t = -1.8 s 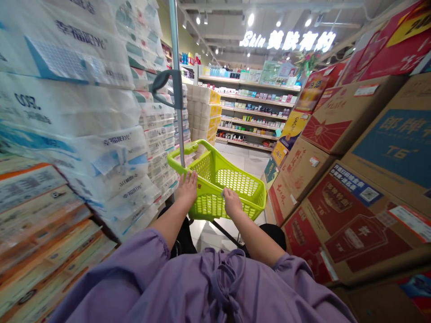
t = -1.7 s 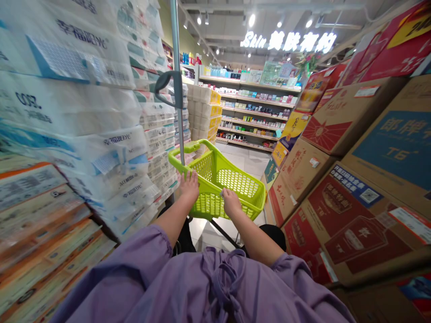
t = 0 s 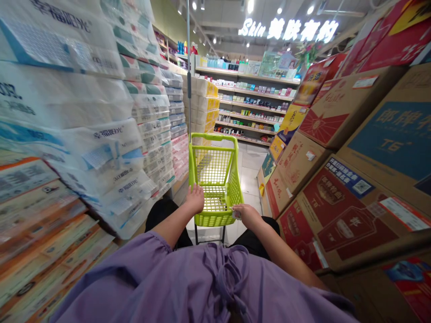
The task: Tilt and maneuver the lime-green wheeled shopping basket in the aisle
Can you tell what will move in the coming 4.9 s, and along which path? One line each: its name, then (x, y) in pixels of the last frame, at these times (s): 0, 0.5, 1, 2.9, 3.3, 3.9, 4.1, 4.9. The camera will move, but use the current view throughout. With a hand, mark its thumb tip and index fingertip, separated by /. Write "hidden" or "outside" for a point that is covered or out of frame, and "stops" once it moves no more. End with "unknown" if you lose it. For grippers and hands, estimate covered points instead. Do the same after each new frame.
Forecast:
lime-green wheeled shopping basket: (214, 182) (215, 190) (214, 195) (211, 194) stops
small grey wiping cloth: (236, 213) hidden hidden (237, 170) (198, 147) (199, 154) (219, 165) (198, 154)
left hand: (199, 202)/(202, 186) (195, 196)/(196, 181) (195, 199)/(197, 182) (185, 174)/(184, 166) (185, 174)/(185, 166) (186, 173)/(185, 166) (186, 173)/(186, 165) (188, 173)/(188, 164)

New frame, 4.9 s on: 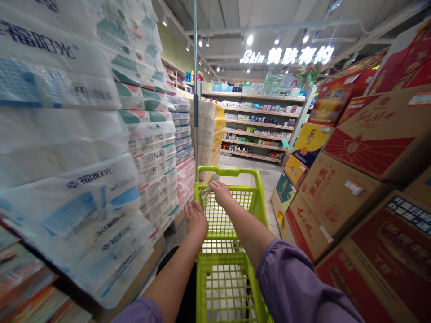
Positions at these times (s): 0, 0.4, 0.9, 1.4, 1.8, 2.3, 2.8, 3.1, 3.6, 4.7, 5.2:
lime-green wheeled shopping basket: (226, 240) (228, 240) (228, 241) (230, 239) (232, 241) (230, 257) (232, 256) (232, 258) (231, 260) stops
small grey wiping cloth: (209, 186) (214, 190) (243, 191) (242, 189) (242, 193) (231, 238) (238, 229) (236, 238) (233, 236) (211, 230) (229, 214)
left hand: (198, 213)/(197, 200) (197, 213)/(195, 202) (196, 214)/(196, 201) (220, 228)/(225, 208) (226, 221)/(225, 213) (230, 218)/(227, 217) (226, 271)/(229, 237) (229, 270)/(231, 238) (225, 268)/(227, 239) (221, 254)/(224, 247) (219, 255)/(224, 247)
right hand: (218, 192)/(209, 184) (227, 193)/(219, 185) (248, 192)/(243, 186) (246, 191)/(241, 188) (247, 199)/(239, 192) (237, 278)/(225, 247) (249, 264)/(232, 239) (248, 268)/(232, 246) (241, 253)/(231, 240) (225, 237)/(216, 232) (232, 231)/(227, 215)

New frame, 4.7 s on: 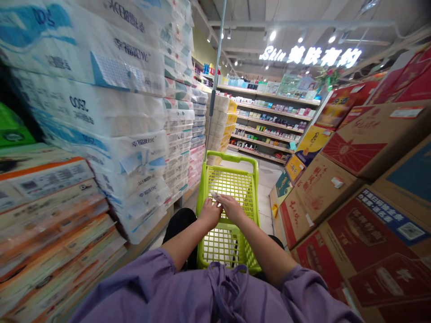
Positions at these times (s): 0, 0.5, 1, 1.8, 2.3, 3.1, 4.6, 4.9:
small grey wiping cloth: (215, 196) (230, 187) (226, 188) (223, 189) (229, 189) (234, 188) hidden (226, 188)
right hand: (225, 201)/(219, 197) (231, 199)/(229, 188) (228, 201)/(225, 191) (229, 201)/(221, 190) (233, 200)/(225, 190) (242, 202)/(232, 189) unknown

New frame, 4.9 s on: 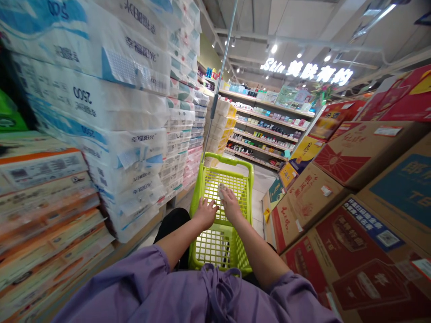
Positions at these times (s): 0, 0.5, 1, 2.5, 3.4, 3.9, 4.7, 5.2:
small grey wiping cloth: (222, 190) (221, 198) (221, 198) (213, 189) (212, 190) (219, 194) (226, 202) (230, 209)
left hand: (212, 214)/(218, 209) (212, 214)/(217, 209) (214, 210)/(217, 208) (215, 205)/(221, 195) (215, 206)/(222, 198) (218, 211)/(226, 204) (224, 214)/(233, 209) (227, 212)/(233, 209)
right hand: (224, 202)/(220, 192) (237, 215)/(235, 198) (238, 216)/(230, 204) (237, 215)/(232, 204) stops

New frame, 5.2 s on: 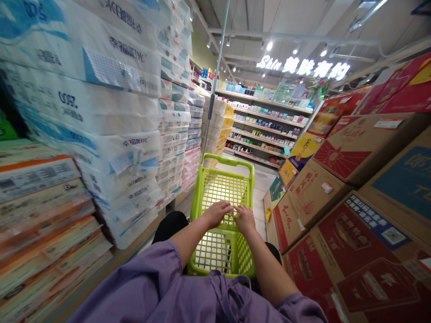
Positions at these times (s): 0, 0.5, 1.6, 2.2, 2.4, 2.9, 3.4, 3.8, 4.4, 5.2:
small grey wiping cloth: (230, 210) (224, 201) (228, 207) (223, 201) (212, 193) (220, 199) (212, 189) (212, 191) (221, 193) (218, 193)
left hand: (226, 213)/(232, 210) (221, 212)/(230, 206) (222, 213)/(229, 206) (217, 211)/(227, 204) (213, 208)/(219, 198) (220, 214)/(226, 207) (216, 208)/(216, 199) (217, 210)/(219, 200) (218, 210)/(223, 201) (224, 214)/(224, 203)

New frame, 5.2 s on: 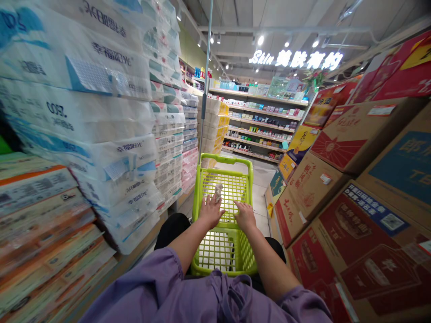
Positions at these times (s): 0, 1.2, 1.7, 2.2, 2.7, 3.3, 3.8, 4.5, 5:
small grey wiping cloth: (218, 192) (217, 192) (227, 197) (223, 200) (221, 196) (218, 195) (221, 205) (221, 201) (215, 196)
left hand: (225, 212)/(224, 201) (215, 211)/(221, 199) (221, 216)/(230, 209) (223, 202)/(224, 204) (218, 201)/(217, 198) (218, 199)/(222, 200) (217, 213)/(228, 203) (216, 210)/(226, 202) (217, 204)/(221, 200)

